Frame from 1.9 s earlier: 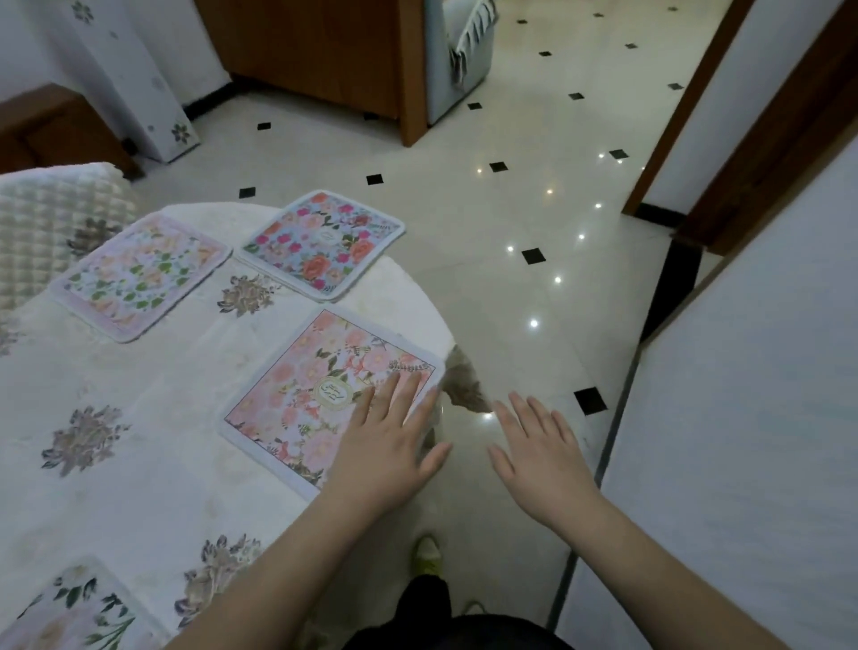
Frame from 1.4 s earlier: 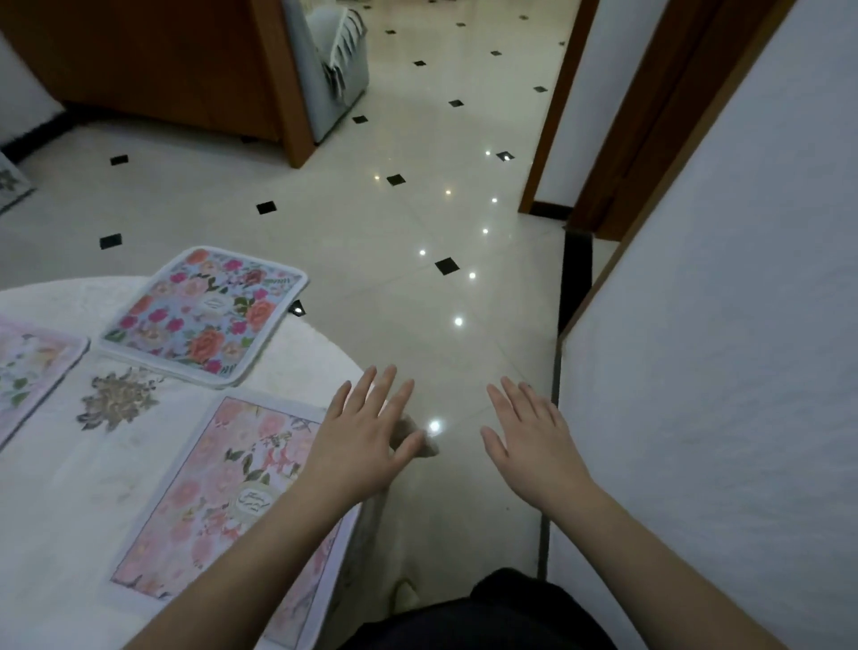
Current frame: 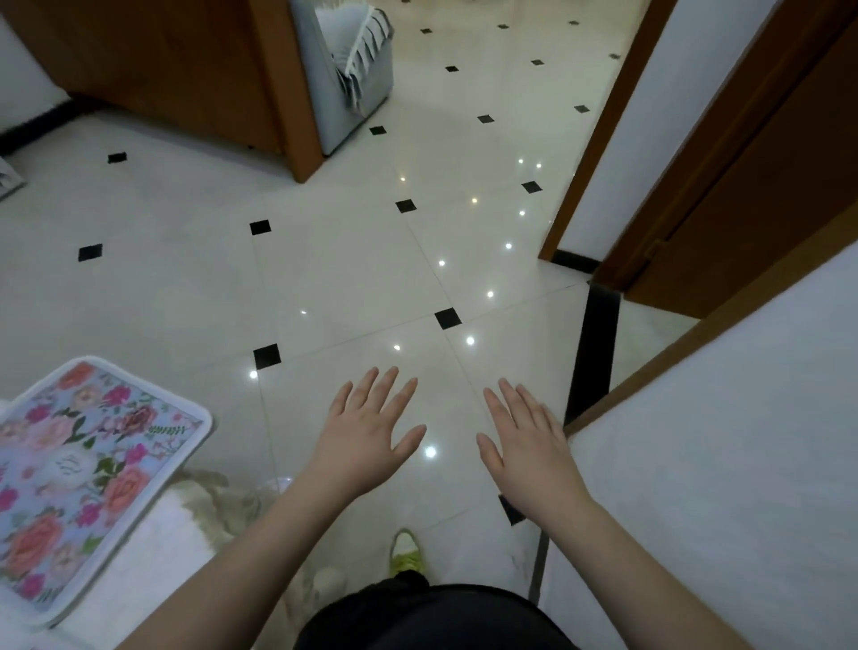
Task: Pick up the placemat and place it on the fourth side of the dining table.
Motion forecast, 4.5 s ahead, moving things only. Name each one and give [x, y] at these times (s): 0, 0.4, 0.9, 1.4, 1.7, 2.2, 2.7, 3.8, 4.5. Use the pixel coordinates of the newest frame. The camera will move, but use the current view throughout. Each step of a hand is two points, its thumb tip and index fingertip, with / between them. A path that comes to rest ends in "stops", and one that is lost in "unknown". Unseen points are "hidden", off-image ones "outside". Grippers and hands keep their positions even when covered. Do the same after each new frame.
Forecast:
blue placemat with pink roses: [72, 472] [72, 472] [72, 472] [72, 472] [72, 472] [72, 472] [72, 472] [72, 472] [62, 458]
left hand: [421, 424]/[413, 371] [384, 341]/[373, 304] [349, 280]/[323, 259] [211, 304]/[173, 300] [121, 332]/[82, 336] [20, 392]/outside outside [97, 471]/[119, 526] [79, 474]/[47, 525]
right hand: [486, 432]/[490, 383] [450, 328]/[454, 293] [391, 268]/[380, 240] [260, 269]/[239, 248] [150, 290]/[119, 270] outside outside [32, 443]/outside outside

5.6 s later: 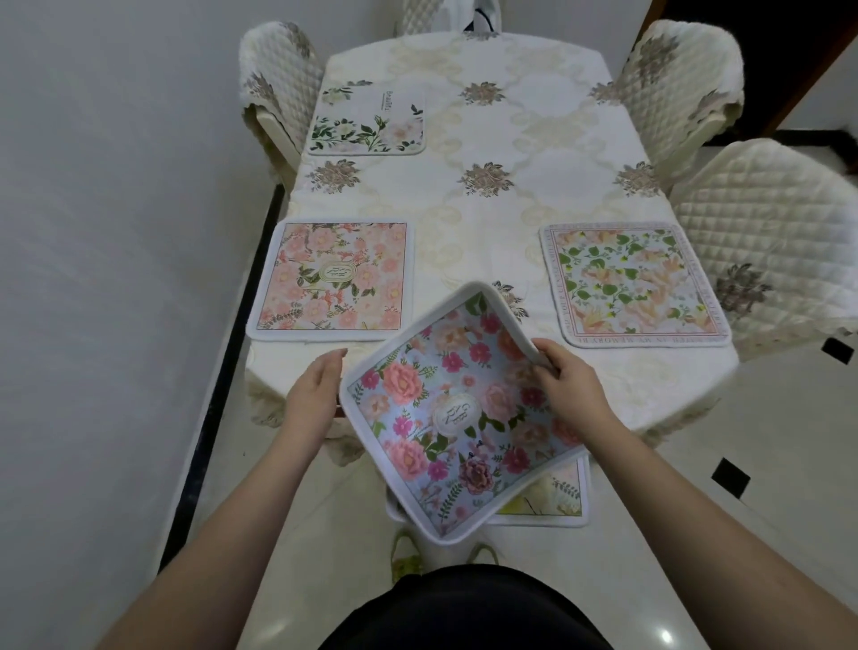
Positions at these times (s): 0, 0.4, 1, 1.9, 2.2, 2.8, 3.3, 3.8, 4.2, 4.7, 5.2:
blue placemat with pink roses: [457, 411] [451, 418] [444, 413] [529, 424] [609, 481] outside outside outside outside outside outside
left hand: [336, 351]/[352, 355] [397, 367]/[386, 342] [385, 356]/[395, 354] [467, 370]/[457, 328] [543, 406]/[536, 357] [824, 570]/[812, 506] outside outside outside outside outside
right hand: [537, 366]/[524, 344] [532, 362]/[514, 347] [538, 372]/[579, 363] [624, 476]/[631, 468] [714, 558]/[742, 545] outside outside outside outside outside outside

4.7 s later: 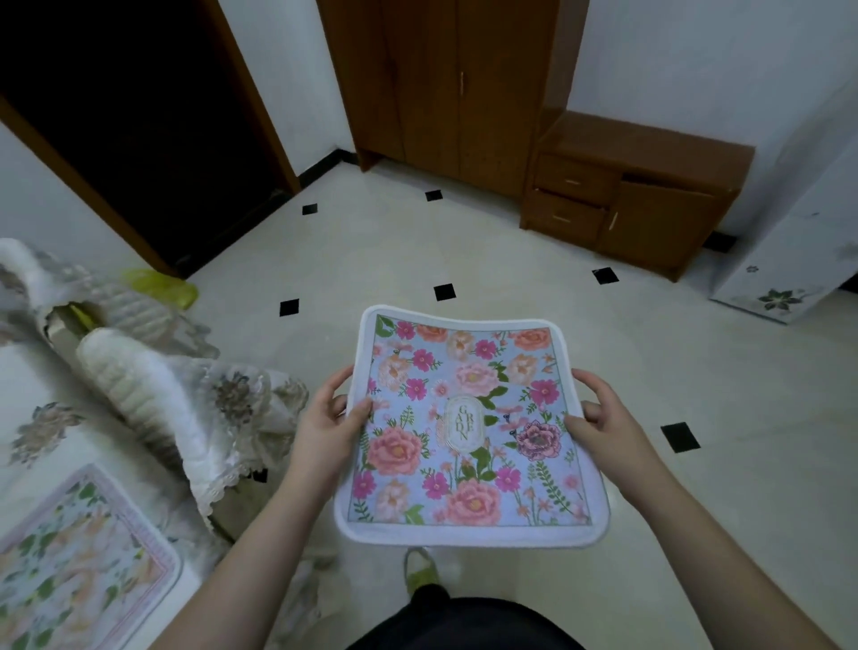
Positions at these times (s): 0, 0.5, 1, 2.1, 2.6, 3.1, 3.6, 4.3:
blue placemat with pink roses: [464, 422] [347, 304] [314, 252] [183, 191] [149, 175] [108, 149] [38, 157] outside
left hand: [371, 399]/[356, 367] [269, 299]/[253, 278] [246, 257]/[228, 241] [123, 210]/[101, 208] [93, 191]/[73, 190] [52, 166]/[29, 164] outside outside
right hand: [562, 417]/[565, 371] [413, 279]/[422, 247] [372, 228]/[377, 206] [223, 159]/[219, 144] [187, 147]/[183, 136] [141, 125]/[133, 116] [67, 128]/[54, 119] [5, 147]/outside

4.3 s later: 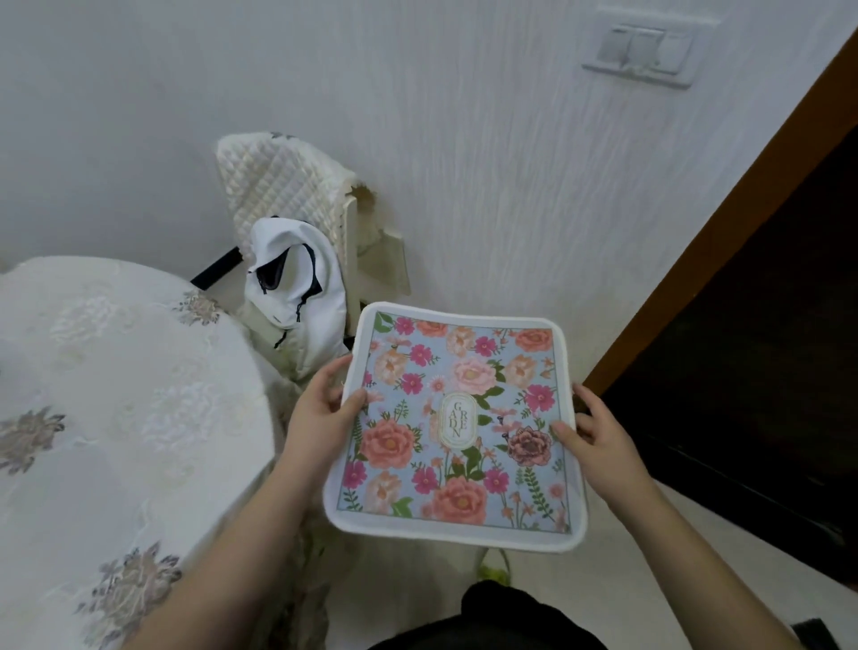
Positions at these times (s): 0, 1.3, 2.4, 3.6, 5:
blue placemat with pink roses: [459, 420] [255, 344] [152, 433] [2, 604] [23, 611]
left hand: [368, 390]/[354, 359] [163, 360]/[136, 351] [56, 494]/[30, 523] outside [110, 553]/[50, 598]
right hand: [548, 419]/[570, 379] [308, 292]/[304, 277] [182, 358]/[164, 357] [79, 501]/[83, 504] [60, 565]/[26, 584]

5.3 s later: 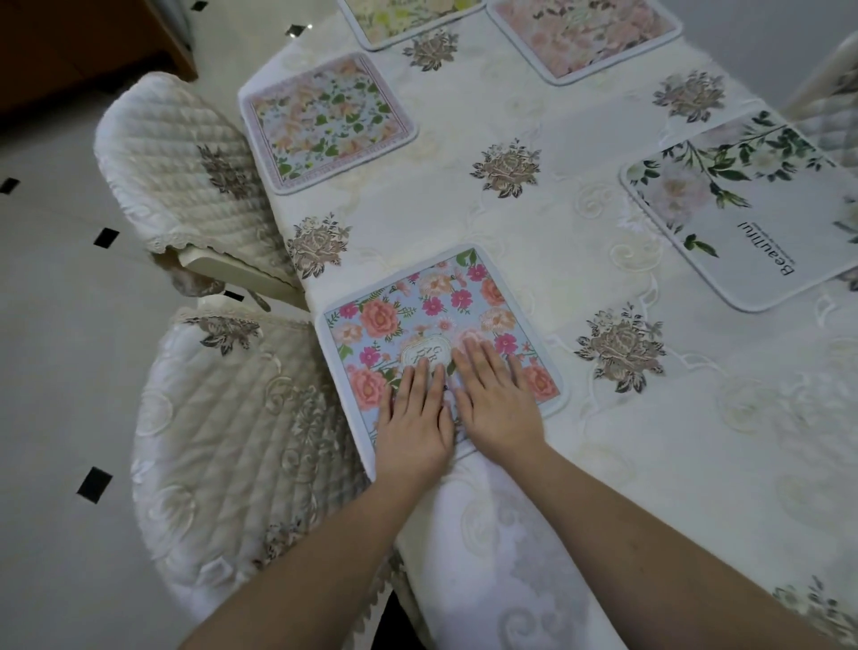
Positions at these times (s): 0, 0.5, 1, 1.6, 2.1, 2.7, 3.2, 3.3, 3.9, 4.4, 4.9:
left hand: [443, 404]/[434, 369] [405, 421]/[385, 378] [401, 381]/[393, 353] [399, 380]/[382, 341] [342, 358]/[321, 333] [381, 316]/[371, 293] [389, 320]/[364, 287] [387, 325]/[356, 292] [368, 336]/[347, 309] [432, 395]/[405, 362] [429, 390]/[403, 354]
right hand: [460, 387]/[464, 349] [507, 367]/[516, 326] [423, 372]/[420, 343] [460, 343]/[468, 303] [470, 322]/[486, 290] [388, 307]/[389, 284] [414, 295]/[421, 259] [425, 295]/[434, 257] [509, 322]/[522, 289] [488, 374]/[492, 334] [483, 367]/[487, 327]

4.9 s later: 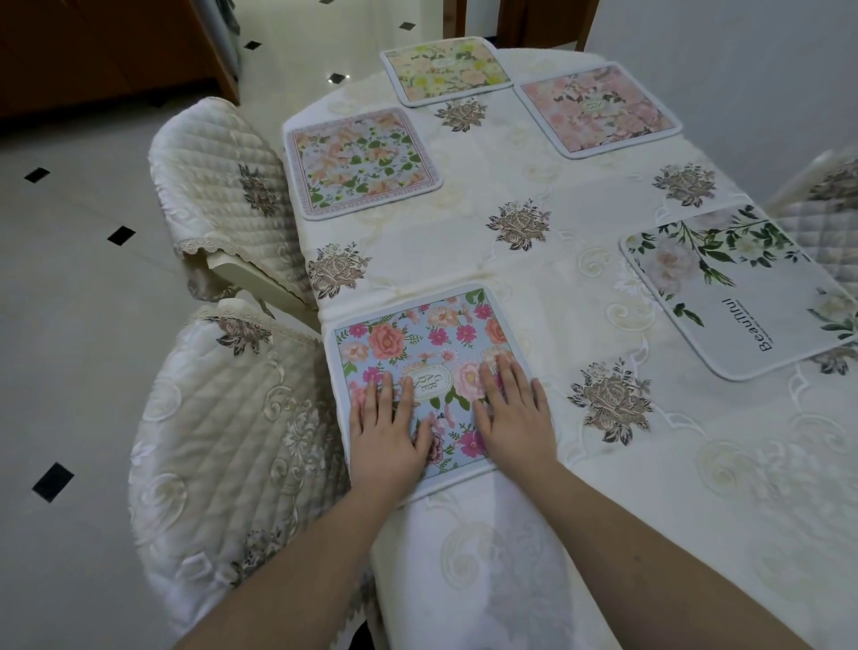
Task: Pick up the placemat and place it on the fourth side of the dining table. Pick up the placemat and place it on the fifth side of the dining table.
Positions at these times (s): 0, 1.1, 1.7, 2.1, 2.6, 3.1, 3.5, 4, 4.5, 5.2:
left hand: [426, 416]/[404, 378] [365, 524]/[346, 457] outside outside outside outside outside outside outside outside
right hand: [479, 400]/[487, 363] [502, 500]/[518, 445] outside/[118, 634] outside outside/[2, 537] outside outside outside outside outside

